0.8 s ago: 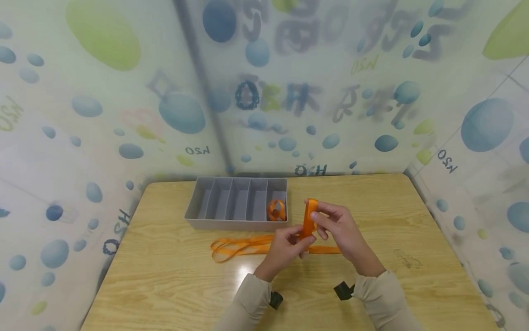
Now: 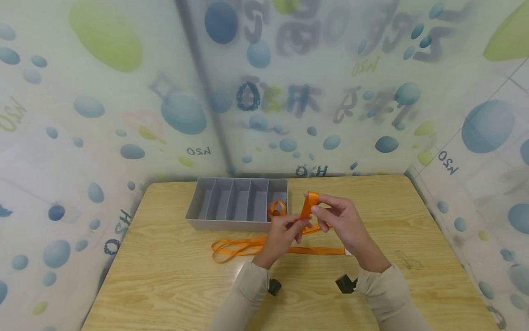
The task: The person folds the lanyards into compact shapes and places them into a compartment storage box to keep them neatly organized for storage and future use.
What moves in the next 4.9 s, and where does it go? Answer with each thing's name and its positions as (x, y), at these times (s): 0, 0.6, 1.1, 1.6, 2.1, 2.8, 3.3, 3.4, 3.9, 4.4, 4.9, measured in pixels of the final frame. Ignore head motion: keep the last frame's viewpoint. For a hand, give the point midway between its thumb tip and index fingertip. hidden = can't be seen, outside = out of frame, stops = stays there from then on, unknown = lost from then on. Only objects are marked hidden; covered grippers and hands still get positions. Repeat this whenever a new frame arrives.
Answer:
orange lanyard with white clip: (308, 207) (302, 212) (297, 212) (297, 208) (299, 207) (301, 210) (301, 210) (301, 210) (300, 213) (299, 216) (300, 219)
left hand: (305, 222) (292, 203) (288, 192) (291, 188) (299, 193) (303, 200) (302, 199) (301, 199) (301, 198) (294, 193) (293, 193)
right hand: (304, 203) (301, 219) (297, 220) (296, 211) (295, 210) (290, 222) (292, 224) (293, 224) (292, 227) (292, 229) (293, 234)

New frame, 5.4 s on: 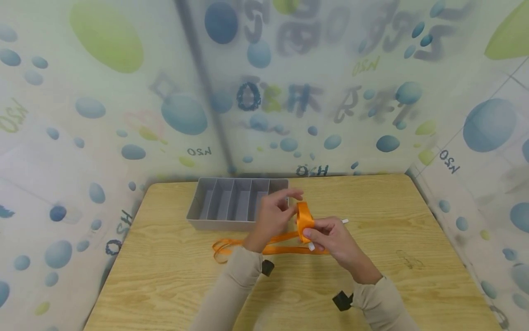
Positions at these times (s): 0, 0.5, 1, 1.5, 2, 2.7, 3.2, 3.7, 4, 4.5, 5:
orange lanyard with white clip: (305, 222) (311, 221) (313, 217) (312, 215) (311, 213) (306, 213) (305, 213) (303, 215) (300, 211) (286, 203) (263, 193)
left hand: (297, 200) (304, 211) (304, 213) (303, 216) (305, 220) (305, 223) (303, 225) (306, 221) (302, 218) (288, 210) (262, 201)
right hand: (297, 232) (302, 224) (304, 219) (304, 217) (303, 216) (303, 218) (301, 219) (300, 222) (301, 215) (305, 205) (296, 210)

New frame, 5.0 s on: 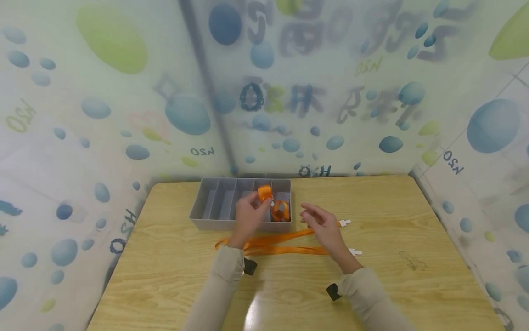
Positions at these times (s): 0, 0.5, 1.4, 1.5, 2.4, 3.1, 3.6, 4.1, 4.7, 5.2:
orange lanyard with white clip: (265, 193) (259, 197) (261, 203) (261, 203) (263, 201) (261, 205) stops
left hand: (265, 201) (257, 203) (258, 205) (259, 205) (261, 203) (267, 216) (280, 236) (282, 247) (278, 251) (279, 254)
right hand: (298, 210) (289, 213) (284, 212) (284, 212) (284, 212) (292, 220) (294, 234) (298, 241) (300, 247) (300, 250)

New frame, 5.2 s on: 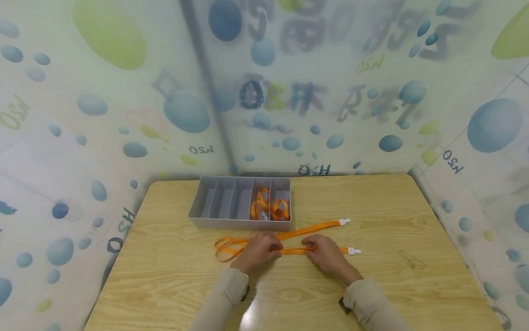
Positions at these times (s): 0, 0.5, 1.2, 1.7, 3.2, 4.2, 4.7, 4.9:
orange lanyard with white clip: (293, 252) (293, 251) (293, 251) (295, 245) (299, 233) stops
left hand: (278, 253) (279, 253) (281, 252) (284, 248) (290, 239) (294, 237) stops
right hand: (299, 249) (299, 247) (297, 249) (297, 243) (295, 226) (293, 220) stops

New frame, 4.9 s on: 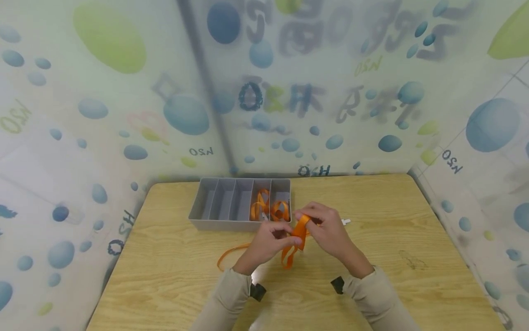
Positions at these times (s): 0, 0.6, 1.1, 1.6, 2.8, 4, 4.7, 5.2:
left hand: (295, 241) (297, 246) (297, 242) (295, 242) (295, 236) (288, 214) (292, 219) (289, 216)
right hand: (290, 218) (290, 217) (295, 214) (292, 219) (288, 229) (285, 239) (281, 247) (280, 251)

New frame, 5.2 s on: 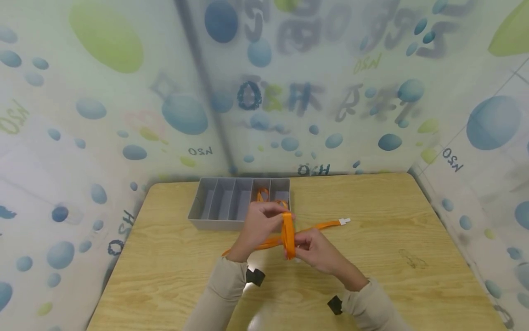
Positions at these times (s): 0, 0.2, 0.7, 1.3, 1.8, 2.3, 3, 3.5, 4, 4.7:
orange lanyard with white clip: (288, 235) (288, 236) (289, 236) (297, 232) (299, 230) (299, 227) (297, 224) (295, 223) (293, 222) (289, 218)
left hand: (288, 215) (287, 212) (286, 213) (289, 220) (292, 224) (291, 231) (296, 233) (295, 233) (294, 231) (290, 224)
right hand: (280, 251) (278, 250) (281, 250) (287, 238) (289, 233) (289, 229) (288, 226) (289, 227) (293, 233) (294, 228)

